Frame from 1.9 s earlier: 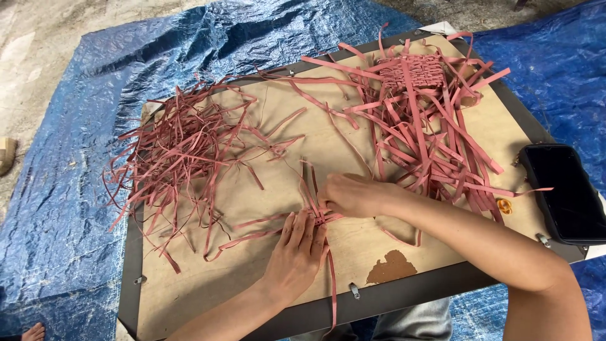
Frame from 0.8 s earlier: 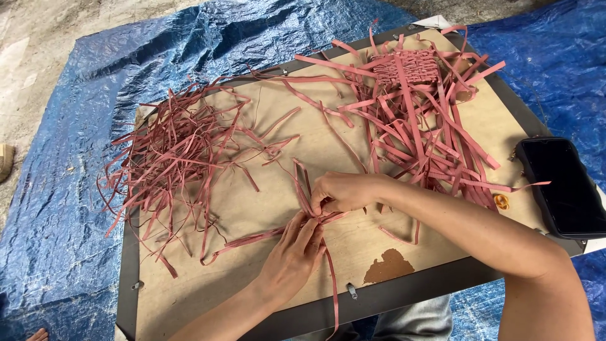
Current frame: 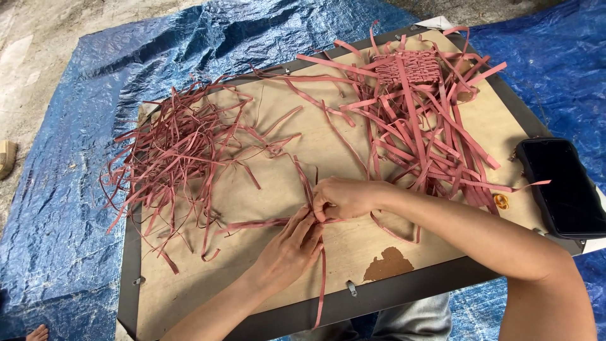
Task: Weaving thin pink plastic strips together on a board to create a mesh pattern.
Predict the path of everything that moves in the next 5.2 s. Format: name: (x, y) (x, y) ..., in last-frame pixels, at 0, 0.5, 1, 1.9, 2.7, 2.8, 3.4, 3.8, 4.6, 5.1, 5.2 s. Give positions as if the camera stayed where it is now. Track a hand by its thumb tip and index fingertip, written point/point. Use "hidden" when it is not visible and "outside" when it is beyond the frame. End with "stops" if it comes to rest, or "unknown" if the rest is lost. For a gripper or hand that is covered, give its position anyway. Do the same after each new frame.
pile of wide pink strips: (420, 129) (420, 129) (420, 129) (426, 110) (424, 110) (416, 106) (417, 117) stops
thin pink plastic strip: (282, 118) (282, 118) (282, 118) (282, 118) (282, 118) (282, 118) (282, 118) (272, 116) (304, 161) (297, 177) (299, 179)
right hand: (333, 214)/(326, 221) (333, 212)/(322, 216) (353, 175)/(348, 169) (437, 172)/(420, 159) (396, 164)/(389, 157) (405, 144)/(405, 139) (303, 119)/(307, 120) (287, 114)/(281, 116) (308, 172)/(312, 175) (312, 178)/(302, 180) (313, 176)/(305, 180)

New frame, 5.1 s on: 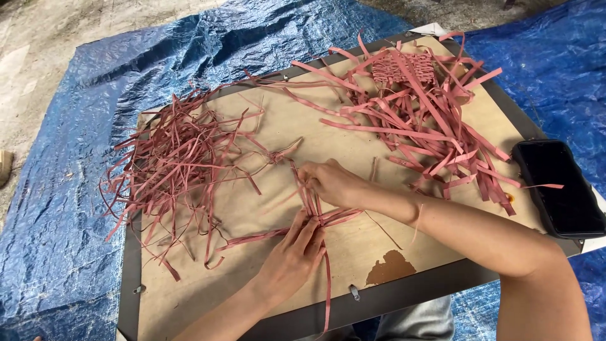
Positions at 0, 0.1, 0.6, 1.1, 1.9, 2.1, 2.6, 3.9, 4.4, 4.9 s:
thin pink plastic strip: (300, 180) (302, 182) (311, 178) (322, 207) (309, 212) stops
right hand: (315, 181)/(305, 183) (316, 179)/(308, 183) (327, 177)/(314, 177) (345, 185)/(348, 194) (320, 196)/(314, 203) (320, 209)/(312, 209) (326, 207)/(315, 200) (344, 245)/(326, 225) (319, 182)/(318, 179) (333, 208)/(331, 211)

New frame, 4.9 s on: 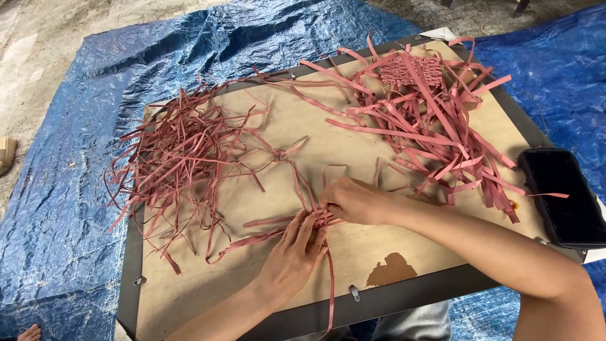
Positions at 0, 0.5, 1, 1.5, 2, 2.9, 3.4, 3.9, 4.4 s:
left hand: (323, 248)/(321, 228) (324, 248)/(322, 227) (321, 250)/(324, 227) (322, 249)/(322, 224) (321, 251)/(323, 225) (316, 236)/(320, 224) (321, 249)/(323, 233) (310, 242)/(317, 228) (310, 231)/(314, 224)
right hand: (335, 208)/(333, 211) (332, 213)/(321, 215) (336, 227)/(323, 217) (330, 223)/(327, 219) (331, 227)/(331, 226) (330, 230)/(327, 227) (329, 228)/(330, 226) (329, 234)/(329, 227) (327, 234)/(326, 229)

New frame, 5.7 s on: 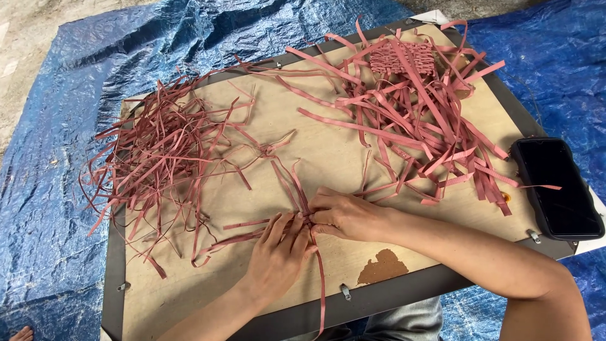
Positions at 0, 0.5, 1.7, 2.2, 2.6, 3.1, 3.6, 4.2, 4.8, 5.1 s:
left hand: (315, 246)/(305, 228) (317, 252)/(308, 225) (322, 257)/(312, 223) (320, 257)/(308, 227) (320, 259)/(308, 223) (320, 261)/(310, 228) (321, 258)/(313, 224) (317, 259)/(310, 228) (328, 260)/(313, 226) (328, 263)/(311, 230)
right hand: (314, 231)/(317, 225) (323, 229)/(313, 225) (318, 229)/(319, 227) (316, 230)/(319, 226) (317, 228)/(323, 225) (316, 230)/(310, 226) (322, 225)/(304, 213) (328, 219)/(311, 216) (329, 226)/(328, 221) (327, 228)/(320, 221)

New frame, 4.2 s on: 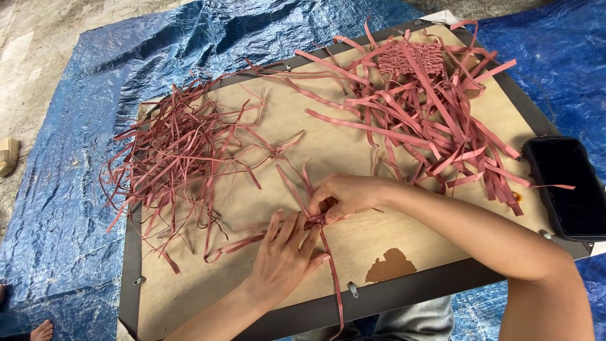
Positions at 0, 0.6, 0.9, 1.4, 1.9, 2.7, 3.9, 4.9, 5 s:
left hand: (323, 256)/(315, 225) (333, 257)/(318, 223) (333, 259)/(317, 227) (332, 259)/(312, 236) (331, 261)/(309, 238) (330, 263)/(315, 222) (330, 265)/(318, 228) stops
right hand: (333, 217)/(317, 214) (334, 223)/(334, 218) (332, 226)/(325, 219) (324, 226)/(321, 221) (324, 227)/(325, 221) (323, 229)/(322, 222) (322, 229)/(316, 216) (322, 227)/(324, 223) (325, 227)/(326, 223)

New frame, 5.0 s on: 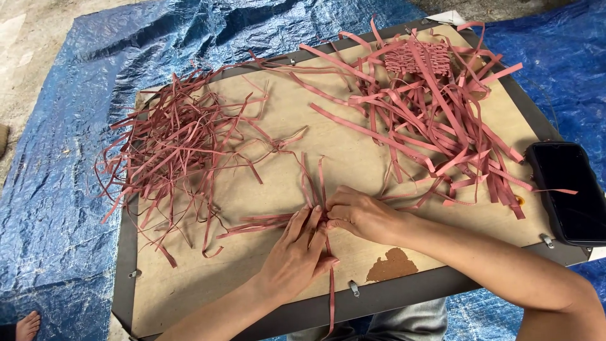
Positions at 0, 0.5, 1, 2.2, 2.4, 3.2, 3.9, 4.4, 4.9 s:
thin pink plastic strip: (291, 139) (291, 139) (291, 139) (286, 146) (275, 140) (302, 181) (313, 153) (311, 194) (314, 207)
right hand: (330, 224)/(331, 221) (370, 177)/(360, 171) (367, 209)/(379, 209) (253, 175)/(257, 165) (245, 157)/(248, 158) (335, 181)/(325, 189) (327, 171)/(320, 166) (325, 198)/(317, 202) (334, 205)/(327, 205)

